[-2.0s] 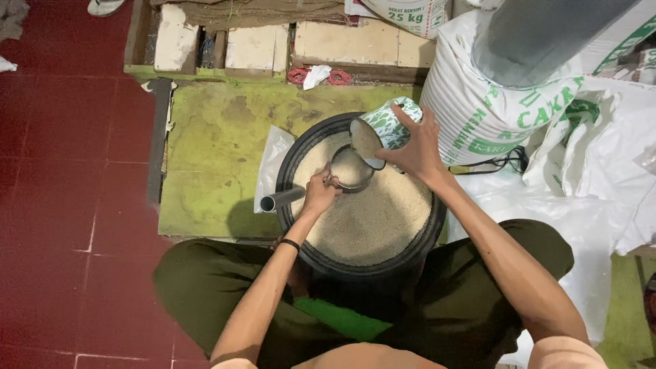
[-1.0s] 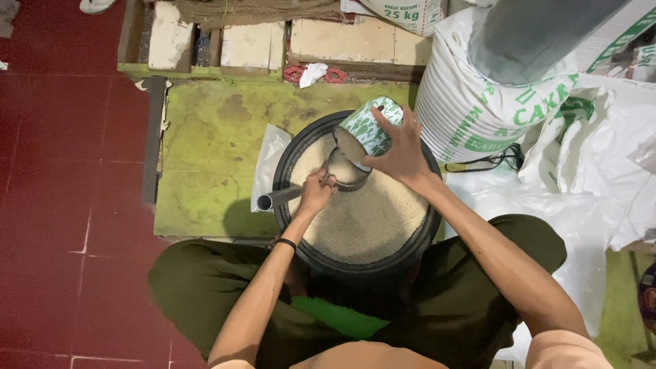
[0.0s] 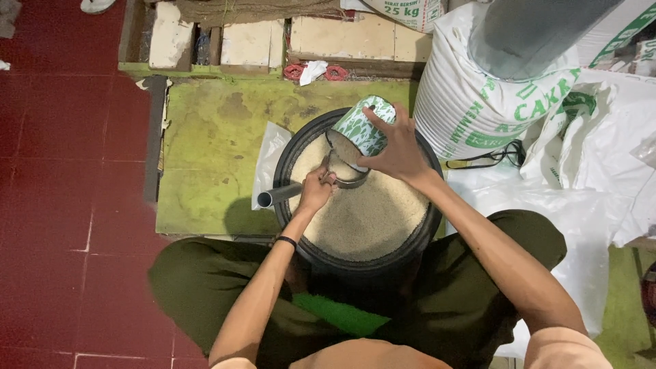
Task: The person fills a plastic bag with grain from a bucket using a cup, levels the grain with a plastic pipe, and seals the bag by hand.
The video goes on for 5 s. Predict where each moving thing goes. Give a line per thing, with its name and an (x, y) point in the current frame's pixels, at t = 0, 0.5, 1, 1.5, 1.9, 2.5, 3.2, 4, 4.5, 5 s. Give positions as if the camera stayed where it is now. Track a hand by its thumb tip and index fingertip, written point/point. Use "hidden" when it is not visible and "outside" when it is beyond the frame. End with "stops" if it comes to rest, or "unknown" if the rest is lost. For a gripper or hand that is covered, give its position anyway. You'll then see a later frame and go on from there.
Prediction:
green and white patterned mug: (361, 129) (359, 133) (362, 136) (369, 137) (381, 132) (398, 119) (394, 115) (396, 109) stops
left hand: (335, 174)/(331, 166) (335, 174)/(336, 176) (332, 174)/(333, 179) (331, 174)/(325, 159) (333, 172)/(327, 156) (337, 170)/(330, 153) stops
right hand: (358, 158)/(362, 109) (358, 165)/(359, 113) (361, 169)/(361, 118) (370, 164)/(374, 117) (373, 163)/(385, 114) (386, 157)/(398, 104) (373, 152)/(394, 100) (375, 148)/(395, 91) stops

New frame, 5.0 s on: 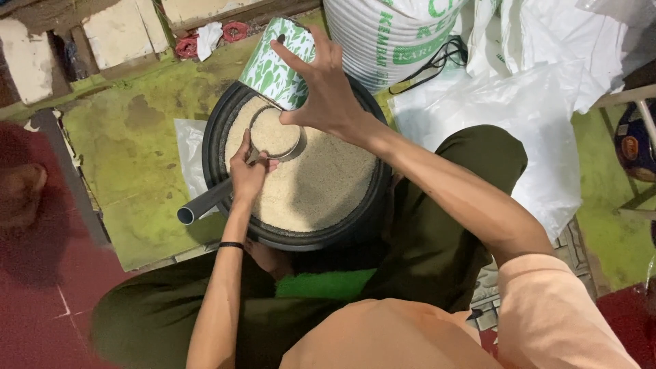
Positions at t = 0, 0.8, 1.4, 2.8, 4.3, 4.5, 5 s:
green and white patterned mug: (279, 66) (280, 64) (278, 65) (264, 68) (286, 67) stops
right hand: (278, 117)/(272, 46) (270, 118)/(273, 41) (280, 116)/(267, 44) (274, 115)/(255, 44) (294, 118)/(277, 48) (284, 123)/(275, 50) (290, 117)/(275, 47)

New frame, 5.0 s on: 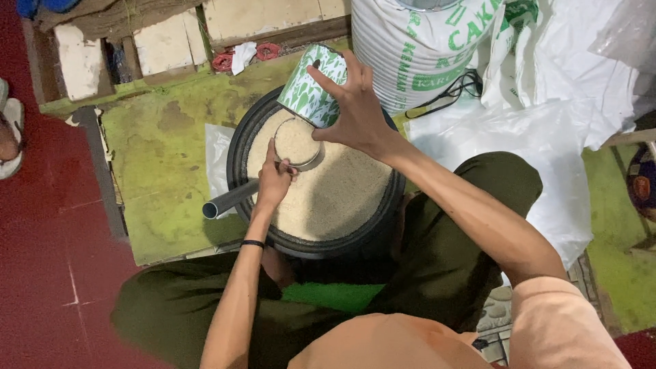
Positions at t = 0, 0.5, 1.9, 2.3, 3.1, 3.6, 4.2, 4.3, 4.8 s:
green and white patterned mug: (315, 86) (315, 84) (315, 84) (315, 82) (310, 90) (296, 98) (292, 104) stops
right hand: (315, 133)/(308, 70) (314, 132)/(308, 69) (311, 135)/(307, 69) (314, 132)/(309, 65) (310, 137)/(302, 72) (303, 143)/(288, 84) (298, 150)/(280, 92) (300, 148)/(282, 89) (300, 151)/(279, 93)

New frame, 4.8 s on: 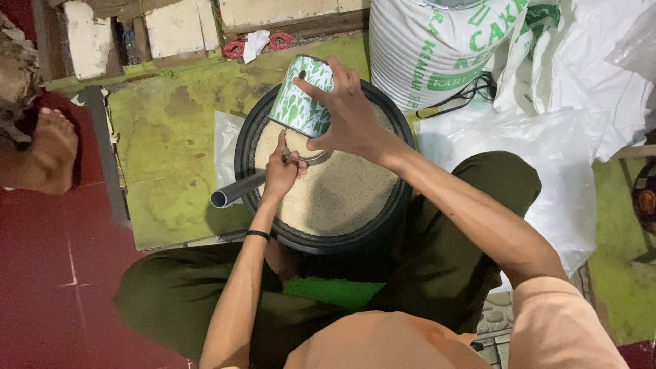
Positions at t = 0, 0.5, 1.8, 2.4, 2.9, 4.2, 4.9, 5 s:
green and white patterned mug: (303, 96) (309, 97) (329, 86) (330, 84) (329, 87) (307, 102) (305, 86) (308, 81)
left hand: (295, 161)/(282, 131) (295, 162)/(281, 131) (296, 163)/(282, 131) (304, 159)/(291, 148) (299, 153)/(305, 161) (295, 154)/(291, 150) (295, 156)/(288, 139) (295, 155)/(289, 138)
right hand: (311, 143)/(295, 83) (318, 143)/(302, 84) (330, 135)/(321, 70) (332, 132)/(324, 67) (330, 137)/(320, 72) (317, 150)/(297, 88) (308, 132)/(296, 72) (309, 127)/(300, 66)

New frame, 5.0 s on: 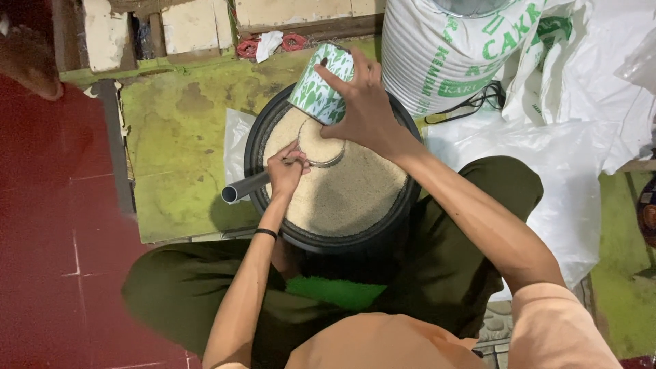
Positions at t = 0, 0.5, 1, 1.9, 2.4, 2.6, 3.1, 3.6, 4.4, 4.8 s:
green and white patterned mug: (323, 84) (330, 81) (335, 91) (319, 110) (345, 102) (345, 106) (323, 120) (342, 104) (324, 94) (320, 108)
right hand: (321, 129)/(316, 70) (328, 130)/(325, 68) (338, 139)/(329, 79) (329, 157)/(311, 99) (345, 151)/(336, 92) (346, 159)/(333, 90) (335, 163)/(314, 107) (344, 154)/(333, 93) (331, 143)/(316, 87) (334, 157)/(312, 101)

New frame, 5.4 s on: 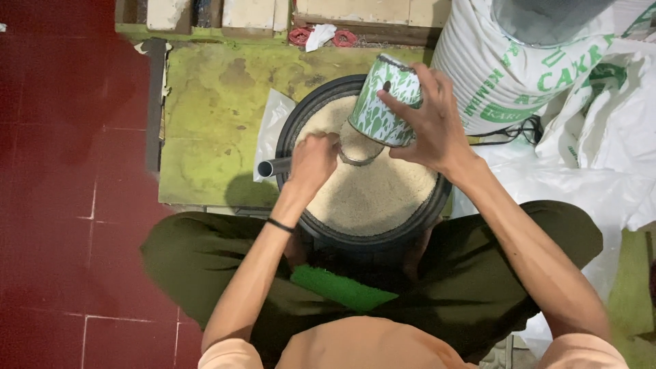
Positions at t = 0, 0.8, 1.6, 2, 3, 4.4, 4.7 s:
green and white patterned mug: (386, 101) (404, 108) (567, 64) (485, 180) (476, 185) stops
gray plastic pipe: (277, 166) (299, 158) (292, 113) (298, 74) (381, 95) (367, 118) (368, 121)
left hand: (328, 147)/(338, 152) (296, 147)/(288, 149) (271, 83)/(266, 95) (241, 66)/(244, 83) (340, 87)/(351, 88) (342, 130)/(341, 112) (343, 132)/(343, 113)
right hand: (390, 150)/(381, 95) (404, 169)/(452, 82) (591, 96)/(633, 35) (523, 185)/(519, 176) (425, 110)/(418, 75) (389, 122)/(387, 110) (393, 127)/(390, 113)

